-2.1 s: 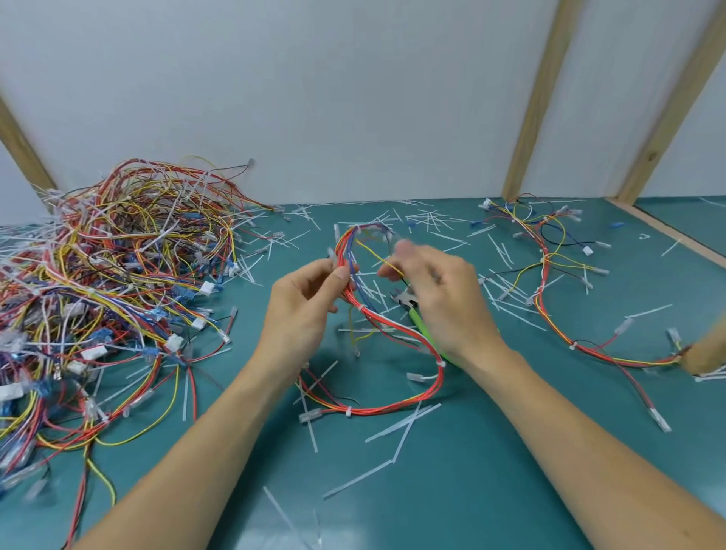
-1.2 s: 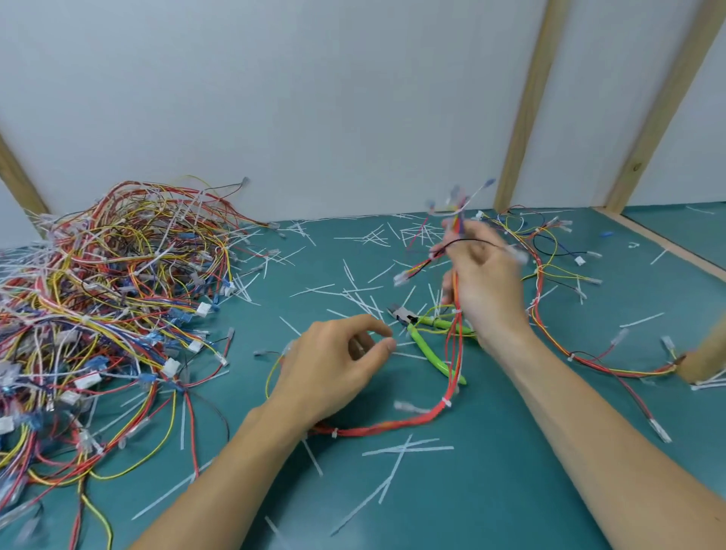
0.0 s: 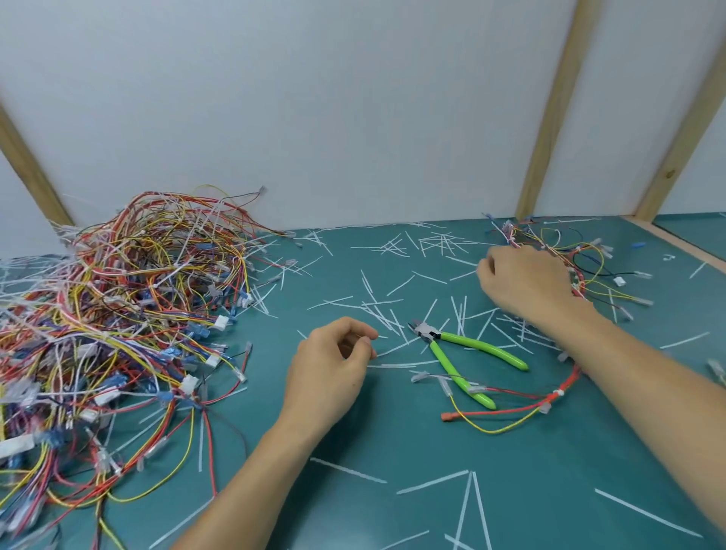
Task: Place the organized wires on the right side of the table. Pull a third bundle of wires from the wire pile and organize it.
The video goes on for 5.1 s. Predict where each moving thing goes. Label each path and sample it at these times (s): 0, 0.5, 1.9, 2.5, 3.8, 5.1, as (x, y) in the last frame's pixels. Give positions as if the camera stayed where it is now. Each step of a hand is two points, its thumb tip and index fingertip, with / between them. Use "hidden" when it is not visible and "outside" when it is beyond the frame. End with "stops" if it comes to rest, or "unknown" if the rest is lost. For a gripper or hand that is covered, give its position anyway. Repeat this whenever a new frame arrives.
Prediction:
red and yellow wire harness: (579, 297) (606, 300) stops
red and yellow wire harness: hidden hidden (172, 196) (196, 197) (218, 222) (228, 219)
left hand: (363, 339)/(377, 341) (354, 341)/(367, 340) (120, 230)/(90, 218) (180, 214)/(149, 218) (122, 276)/(104, 268) (86, 227)/(57, 235)
right hand: (492, 260)/(497, 274) (561, 321)/(577, 337) (391, 315)/(389, 317) (397, 308)/(393, 316) (398, 313)/(393, 317) (401, 313)/(393, 316)

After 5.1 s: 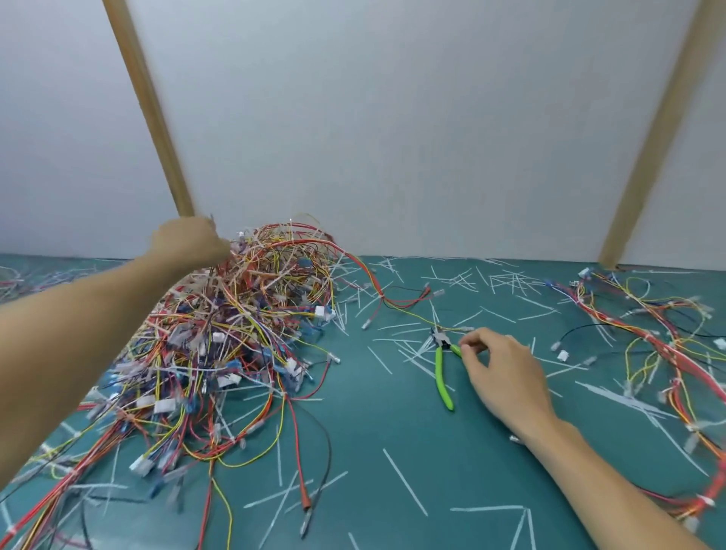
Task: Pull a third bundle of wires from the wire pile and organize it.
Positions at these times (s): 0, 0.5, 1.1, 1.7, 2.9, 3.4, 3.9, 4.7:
red and yellow wire harness: (233, 259) (420, 274) (381, 346) (372, 293) (485, 297) (513, 370) (507, 373) (489, 426)
red and yellow wire harness: (323, 243) (323, 243) (323, 243) (323, 243) (323, 243) (328, 245) (303, 233) (296, 231)
left hand: (222, 243)/(202, 247) (396, 273)/(382, 276) (321, 287)/(328, 268) (279, 326)/(267, 322) (267, 328)/(281, 310) (375, 289)/(376, 283) (346, 266)/(342, 261) (406, 324)/(424, 312)
right hand: (467, 344)/(459, 346) (467, 331)/(463, 343) (420, 343)/(422, 363) (426, 279)/(424, 303) (514, 214)/(498, 220) (531, 318)/(513, 323) (527, 315)/(509, 322) (445, 353)/(447, 370)

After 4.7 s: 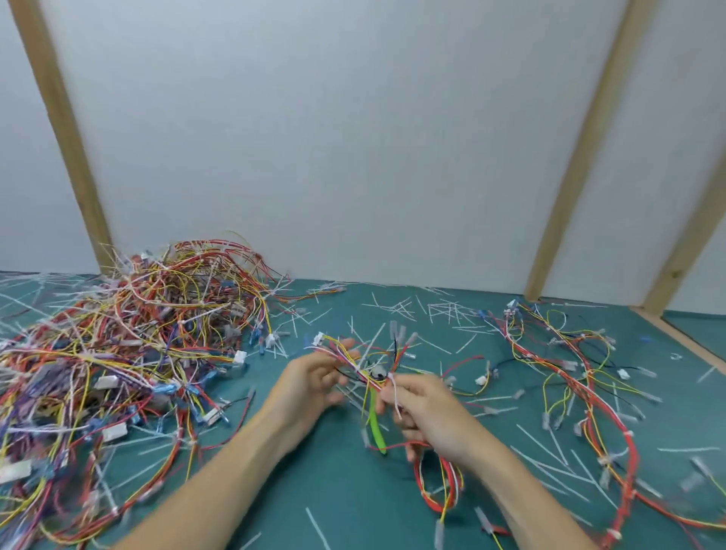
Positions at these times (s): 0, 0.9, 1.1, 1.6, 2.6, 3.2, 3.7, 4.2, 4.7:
red and yellow wire harness: (422, 471) (424, 478) (423, 478) (412, 491) (388, 487) stops
left hand: (340, 358)/(360, 345) (346, 351)/(360, 354) (346, 354)/(361, 352) (337, 347)/(357, 353) (320, 333)/(340, 350) (323, 340)/(324, 336) (306, 332)/(313, 342) (318, 337)/(325, 337) (367, 355)/(371, 378)
right hand: (379, 391)/(380, 410) (372, 373)/(373, 352) (366, 377)/(364, 392) (362, 397)/(371, 411) (382, 365)/(388, 375) (368, 379)/(371, 387) (371, 378)/(378, 388) (385, 364)/(390, 371) (377, 366)/(377, 369)

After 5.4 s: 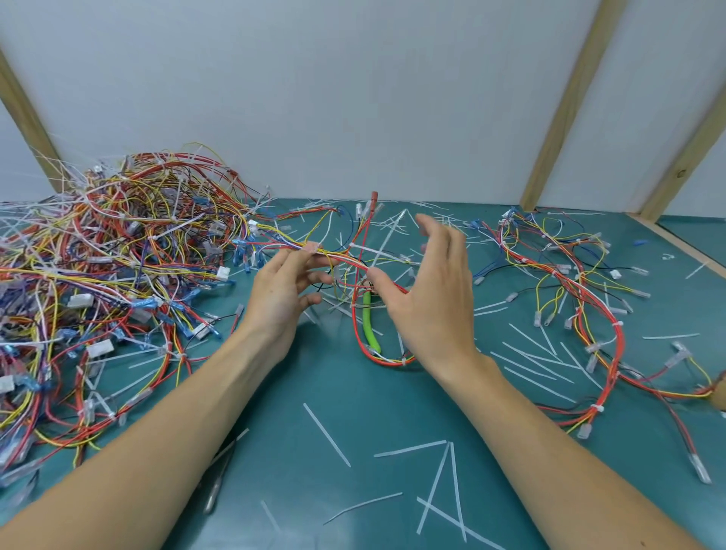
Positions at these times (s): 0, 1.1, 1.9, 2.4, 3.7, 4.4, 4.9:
red and yellow wire harness: (356, 301) (358, 268) (352, 260) (332, 262) (323, 248) (300, 245) (276, 240)
left hand: (314, 243)/(316, 253) (375, 271)/(382, 300) (320, 248)/(332, 254) (300, 243)/(299, 241) (330, 247)/(345, 250) (293, 237)/(303, 229) (273, 233)/(280, 223)
right hand: (370, 269)/(407, 226) (368, 269)/(361, 268) (357, 273)/(362, 285) (373, 273)/(372, 257) (360, 282)/(368, 268) (373, 282)/(374, 295) (342, 309)/(376, 310)

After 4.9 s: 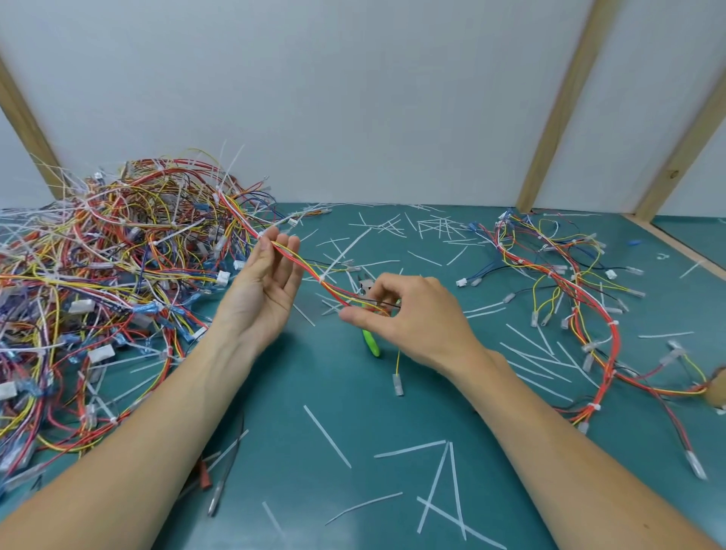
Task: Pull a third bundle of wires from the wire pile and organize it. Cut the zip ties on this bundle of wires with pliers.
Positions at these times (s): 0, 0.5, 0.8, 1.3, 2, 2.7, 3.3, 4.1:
green-handled cutting pliers: (369, 306) (369, 306) (369, 306) (379, 306) (358, 264) (386, 284) (401, 264) (559, 220)
red and yellow wire harness: (276, 244) (286, 236) (281, 233) (284, 231) (340, 239) (356, 251) (371, 230) (413, 240)
left hand: (273, 238)/(279, 228) (290, 239)/(299, 231) (283, 237)/(295, 234) (284, 239)/(296, 237) (341, 264)/(352, 270) (364, 274)/(369, 281) (357, 285)/(371, 268) (351, 283)/(319, 291)
right hand: (342, 312)/(375, 312) (348, 305)/(370, 344) (376, 277)/(391, 323) (415, 308)/(428, 314) (402, 274)/(391, 284) (376, 283)/(362, 293) (382, 278)/(384, 268) (532, 248)/(544, 221)

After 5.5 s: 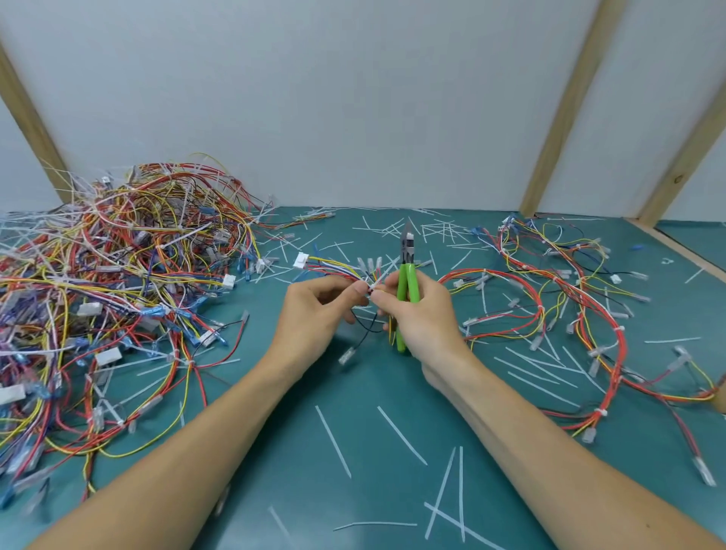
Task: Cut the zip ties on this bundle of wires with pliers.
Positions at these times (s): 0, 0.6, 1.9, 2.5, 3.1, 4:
green-handled cutting pliers: (407, 280) (409, 262) (392, 288) (392, 288) (377, 288) (381, 291)
red and yellow wire harness: (465, 273) (479, 259) (473, 265) (474, 267) (473, 269) (480, 274)
left hand: (365, 282)/(367, 297) (345, 267)/(347, 283) (331, 259)/(339, 275) (335, 261)/(344, 277) (339, 267)/(346, 283) (342, 270)/(348, 286)
right hand: (372, 293)/(386, 287) (389, 272)/(385, 274) (375, 291)/(390, 286) (376, 282)/(395, 300) (375, 287)/(379, 304) (374, 291)/(406, 320)

